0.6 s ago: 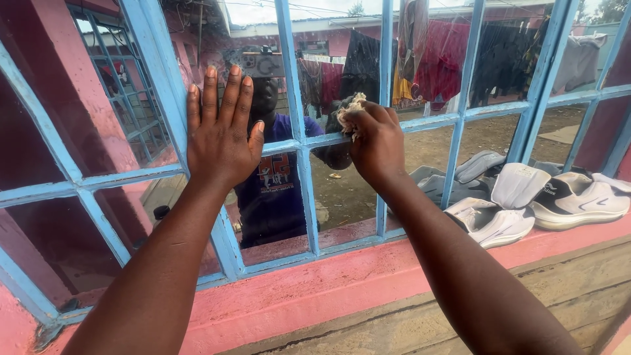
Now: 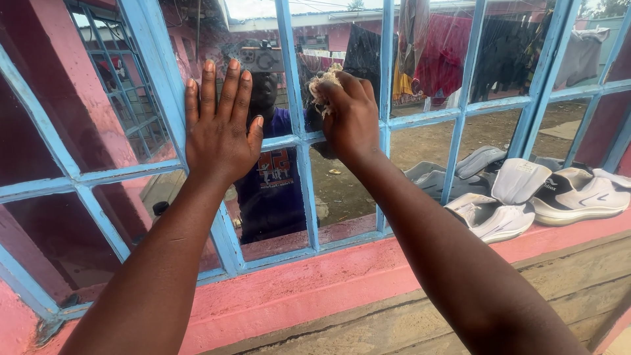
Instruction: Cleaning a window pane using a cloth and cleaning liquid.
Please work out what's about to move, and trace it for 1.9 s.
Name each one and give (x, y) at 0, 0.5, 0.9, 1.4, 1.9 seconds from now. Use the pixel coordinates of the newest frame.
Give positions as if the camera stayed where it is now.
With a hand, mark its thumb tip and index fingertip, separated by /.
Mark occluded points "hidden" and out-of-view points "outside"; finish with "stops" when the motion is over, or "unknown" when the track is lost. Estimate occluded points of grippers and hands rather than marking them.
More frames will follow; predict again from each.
crumpled beige cloth: (324, 89) (316, 74) (360, 56) (364, 63) (320, 76)
left hand: (262, 119)/(246, 73) (261, 119)/(245, 74) (262, 121)/(245, 74) (254, 89)/(233, 45) (252, 90)/(229, 44)
right hand: (332, 102)/(323, 86) (319, 87)/(313, 75) (366, 68)/(356, 56) (375, 75)/(361, 61) (315, 104)/(315, 73)

